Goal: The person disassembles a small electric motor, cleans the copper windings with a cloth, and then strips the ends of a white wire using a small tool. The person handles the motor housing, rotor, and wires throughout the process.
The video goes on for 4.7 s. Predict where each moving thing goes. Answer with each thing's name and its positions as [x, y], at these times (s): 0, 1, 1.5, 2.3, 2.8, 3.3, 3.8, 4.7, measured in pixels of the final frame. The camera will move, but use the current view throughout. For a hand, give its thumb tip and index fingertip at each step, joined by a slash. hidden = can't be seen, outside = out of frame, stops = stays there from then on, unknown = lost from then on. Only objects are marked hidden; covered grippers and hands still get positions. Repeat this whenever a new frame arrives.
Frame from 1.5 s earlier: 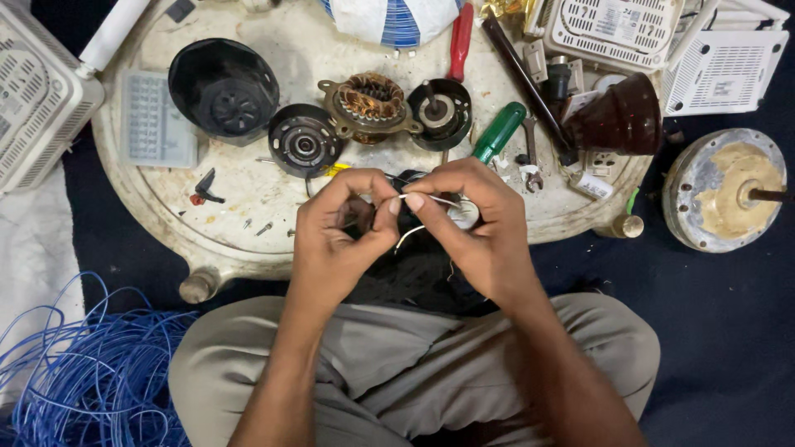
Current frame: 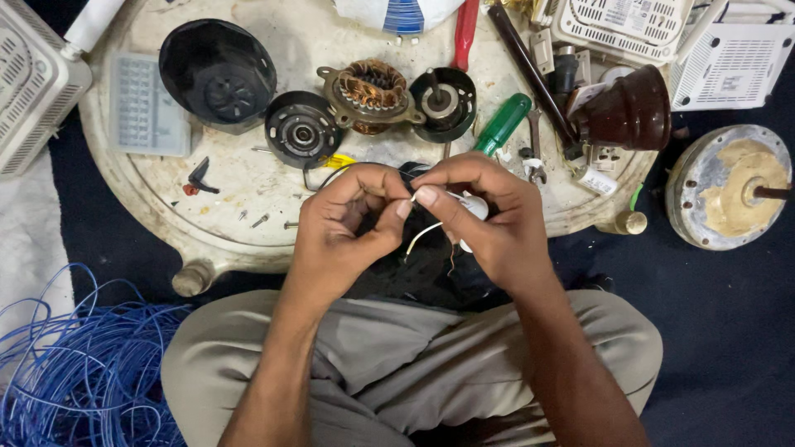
white cylindrical capacitor with wire leads: [471, 212] [471, 209] [471, 212] [476, 209] [470, 208] [469, 219] [471, 229] [447, 225]
left hand: [406, 213]/[401, 199] [409, 208]/[401, 194] [410, 215]/[407, 199] [416, 222]/[412, 197] [408, 202]/[397, 181] [411, 198]/[405, 180] [425, 206]/[420, 179] [414, 187]/[407, 174]
right hand: [426, 198]/[424, 183] [429, 194]/[431, 179] [432, 200]/[432, 190] [435, 198]/[437, 189] [430, 192]/[429, 185] [438, 183]/[434, 179] [456, 178]/[448, 174] [430, 193]/[422, 180]

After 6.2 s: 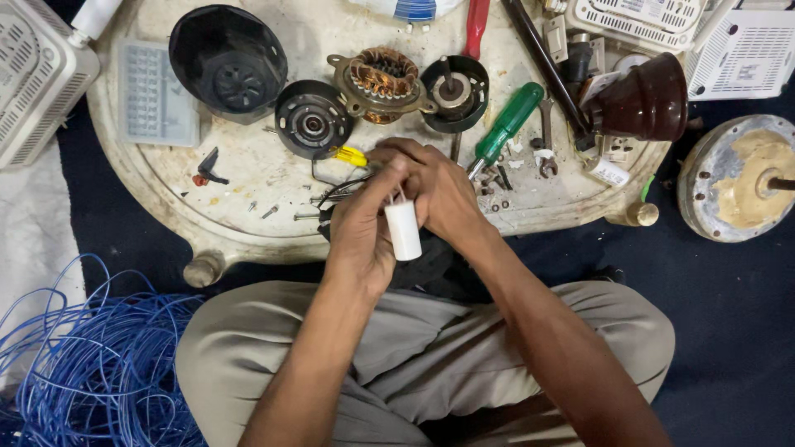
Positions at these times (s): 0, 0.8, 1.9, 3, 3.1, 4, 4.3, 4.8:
white cylindrical capacitor with wire leads: [402, 230] [392, 230] [375, 204] [375, 216] [381, 217] [376, 217] stops
small yellow-handled tool: [352, 156] [344, 158] [322, 176] [424, 159] [428, 157] [426, 155] [416, 151] [415, 144]
left hand: [395, 168]/[402, 171] [400, 177]/[378, 143] [401, 176]/[378, 155] [378, 150]/[372, 145] [384, 152]/[378, 147] [387, 145]/[394, 132] [385, 146]/[392, 133] [395, 154]/[395, 137]
right hand: [388, 188]/[370, 154] [378, 207]/[379, 192] [375, 203]/[375, 166] [420, 184]/[392, 178] [421, 182]/[394, 175] [433, 171]/[395, 174] [428, 176]/[391, 176] [428, 178]/[392, 178]

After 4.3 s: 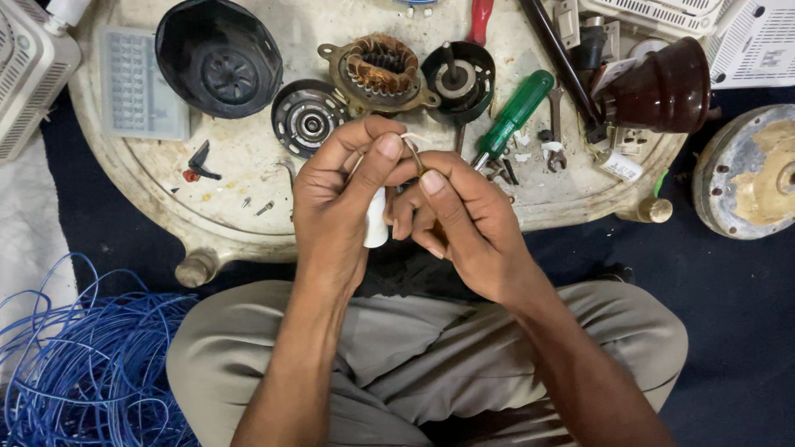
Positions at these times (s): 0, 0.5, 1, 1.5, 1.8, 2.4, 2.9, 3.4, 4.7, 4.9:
white cylindrical capacitor with wire leads: [375, 220] [376, 219] [387, 217] [376, 220] [375, 224] [356, 198] [369, 209] [369, 213] [371, 218] [377, 222]
left hand: [388, 145]/[395, 130] [398, 154]/[399, 135] [410, 151]/[407, 146] [399, 153]/[397, 134] [386, 150]/[387, 134] [393, 152]/[396, 138] [390, 148]/[392, 138] [388, 148]/[394, 132] [394, 152]/[400, 130] [390, 149]/[401, 126]
right hand: [433, 176]/[394, 176] [434, 179]/[396, 178] [437, 172]/[404, 179] [433, 173]/[397, 163] [427, 175]/[391, 167] [429, 178]/[396, 164] [426, 169]/[394, 172] [428, 176]/[394, 168] [431, 176]/[409, 168] [431, 176]/[406, 168]

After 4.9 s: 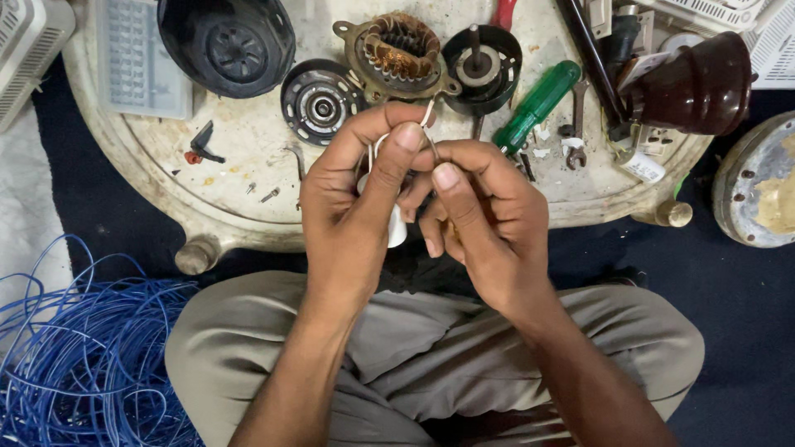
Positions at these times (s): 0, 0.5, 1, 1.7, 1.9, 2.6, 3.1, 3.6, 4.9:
white cylindrical capacitor with wire leads: [390, 220] [377, 205] [371, 194] [376, 195] [383, 202] [368, 196] [371, 194] [375, 195] [367, 210]
left hand: [408, 140]/[420, 116] [406, 143]/[417, 129] [410, 145]/[405, 135] [411, 152]/[406, 139] [412, 155]/[407, 146] [409, 148]/[402, 135] [416, 156]/[407, 142] [422, 157]/[407, 144] [415, 163]/[397, 144]

